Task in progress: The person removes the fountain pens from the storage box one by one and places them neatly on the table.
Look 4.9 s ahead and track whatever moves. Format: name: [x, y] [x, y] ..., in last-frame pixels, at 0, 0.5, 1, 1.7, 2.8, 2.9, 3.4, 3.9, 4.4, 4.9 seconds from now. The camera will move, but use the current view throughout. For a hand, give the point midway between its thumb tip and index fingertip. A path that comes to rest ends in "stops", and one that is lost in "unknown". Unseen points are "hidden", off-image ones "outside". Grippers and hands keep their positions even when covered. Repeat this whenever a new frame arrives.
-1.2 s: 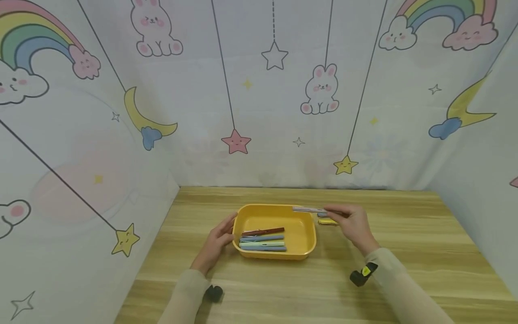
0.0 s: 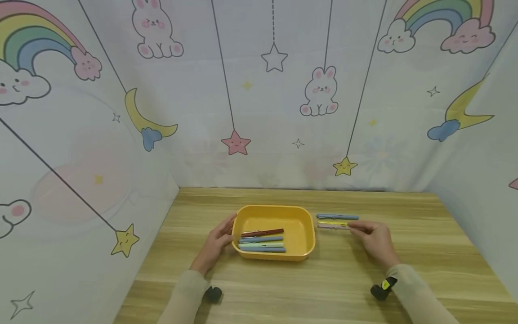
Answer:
right hand: [343, 225] [342, 229] [342, 229] [344, 230] [344, 226] [343, 223] [327, 211] [305, 207] [290, 207] [279, 211]

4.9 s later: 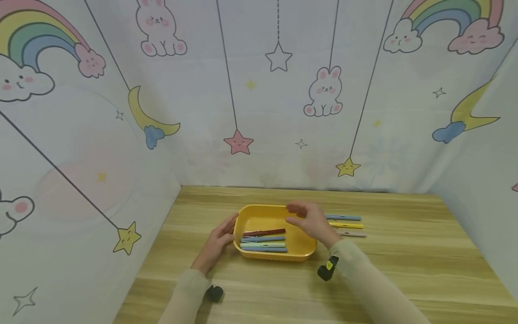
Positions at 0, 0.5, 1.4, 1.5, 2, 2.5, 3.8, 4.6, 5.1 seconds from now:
dark red fountain pen: [265, 232] [265, 232] [264, 233] [264, 232] [264, 232] [266, 229] [272, 220] [281, 219] [290, 219]
right hand: [282, 211] [272, 217] [267, 228] [267, 229] [268, 229] [268, 227] [275, 215] [285, 214] [295, 217]

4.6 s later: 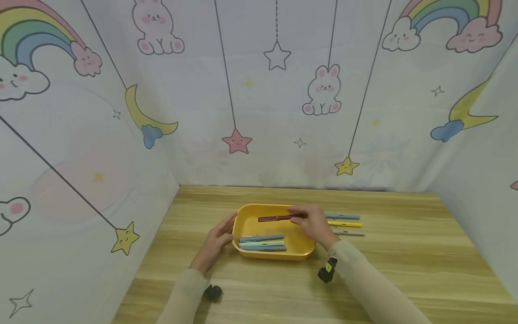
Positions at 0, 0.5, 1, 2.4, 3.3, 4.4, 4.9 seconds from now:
dark red fountain pen: [280, 218] [288, 218] [296, 217] [332, 224] [352, 240] stops
right hand: [284, 213] [293, 216] [301, 213] [334, 218] [352, 231] [347, 238] [345, 238]

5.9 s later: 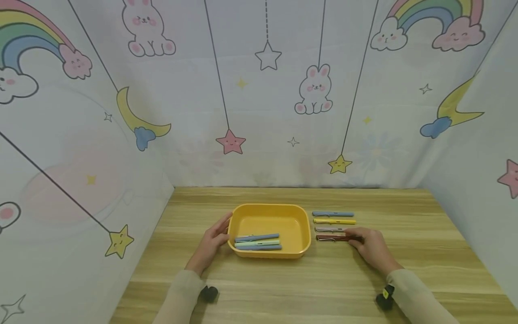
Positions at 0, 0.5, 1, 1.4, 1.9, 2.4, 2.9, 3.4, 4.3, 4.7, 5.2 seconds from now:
right hand: [340, 234] [342, 229] [334, 219] [320, 214] [301, 209] [284, 210] [271, 215] [265, 221] [260, 230] [259, 232] [258, 233]

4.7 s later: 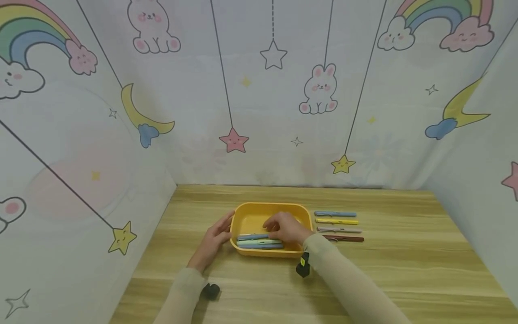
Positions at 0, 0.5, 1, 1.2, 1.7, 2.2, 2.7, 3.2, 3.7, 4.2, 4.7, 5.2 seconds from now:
blue fountain pen: [259, 237] [259, 236] [260, 236] [261, 236] [264, 235] [265, 231] [267, 224] [274, 220] [282, 217] [294, 215] [310, 214] [326, 215]
right hand: [261, 231] [260, 232] [260, 233] [262, 232] [265, 232] [265, 229] [270, 221] [277, 217] [286, 214] [298, 213] [315, 213] [330, 215]

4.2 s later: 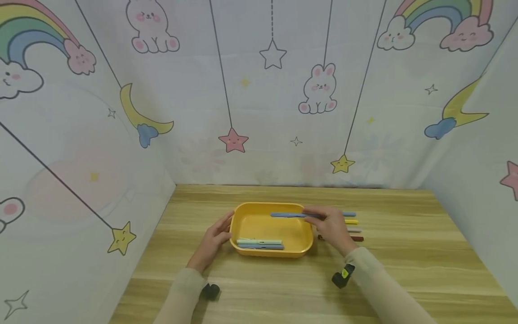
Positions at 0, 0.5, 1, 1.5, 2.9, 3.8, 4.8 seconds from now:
blue fountain pen: [294, 215] [310, 214] [325, 215] [337, 223] [338, 246] stops
right hand: [298, 212] [315, 213] [330, 215] [343, 223] [343, 242] stops

